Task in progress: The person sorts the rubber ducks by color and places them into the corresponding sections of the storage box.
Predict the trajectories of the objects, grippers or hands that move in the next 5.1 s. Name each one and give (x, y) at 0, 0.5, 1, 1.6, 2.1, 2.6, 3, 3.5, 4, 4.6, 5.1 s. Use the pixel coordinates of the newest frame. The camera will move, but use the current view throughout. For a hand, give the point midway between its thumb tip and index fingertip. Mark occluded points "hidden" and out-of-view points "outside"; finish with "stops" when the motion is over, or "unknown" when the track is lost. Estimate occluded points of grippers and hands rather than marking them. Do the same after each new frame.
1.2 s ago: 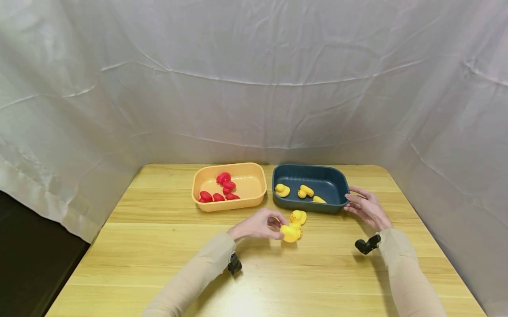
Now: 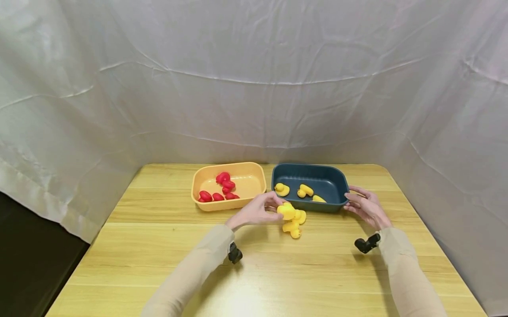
yellow rubber duck: (287, 210) (287, 195) (290, 187) (294, 184) (298, 197) stops
left hand: (283, 212) (288, 195) (293, 186) (296, 183) (297, 181) (298, 186) (296, 196) (291, 209) (292, 219) (294, 224) (293, 224)

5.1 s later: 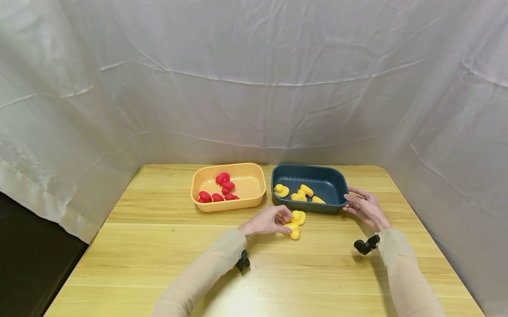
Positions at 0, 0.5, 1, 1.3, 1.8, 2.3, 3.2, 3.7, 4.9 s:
yellow rubber duck: (292, 230) (291, 229) (290, 224) (288, 223) (286, 217) (286, 208) (286, 192) (288, 182) (290, 172)
left hand: (293, 225) (292, 224) (291, 220) (289, 219) (287, 214) (289, 207) (291, 192) (292, 181) (292, 169)

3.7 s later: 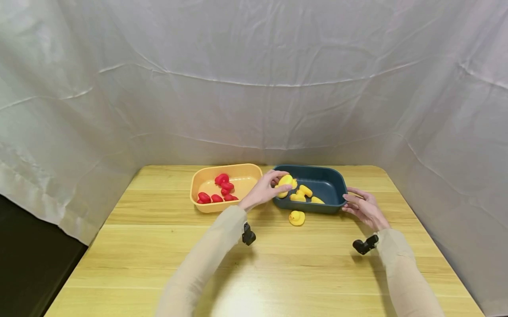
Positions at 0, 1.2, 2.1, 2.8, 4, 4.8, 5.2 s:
yellow rubber duck: (287, 182) (289, 172) (295, 183) stops
left hand: (291, 181) (291, 170) (293, 177) (292, 191) (297, 214) (296, 221) (296, 223)

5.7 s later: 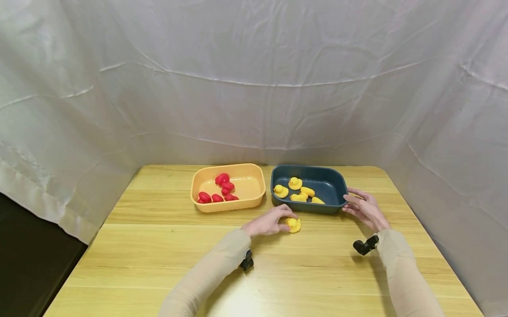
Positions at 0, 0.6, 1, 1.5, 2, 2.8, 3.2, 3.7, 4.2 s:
yellow rubber duck: (293, 225) (295, 221) (295, 217) (296, 212) (300, 202) (311, 189) (314, 184) (317, 181) (320, 181)
left hand: (296, 224) (297, 220) (296, 217) (296, 211) (300, 201) (314, 187) (316, 182) (319, 178) (321, 176)

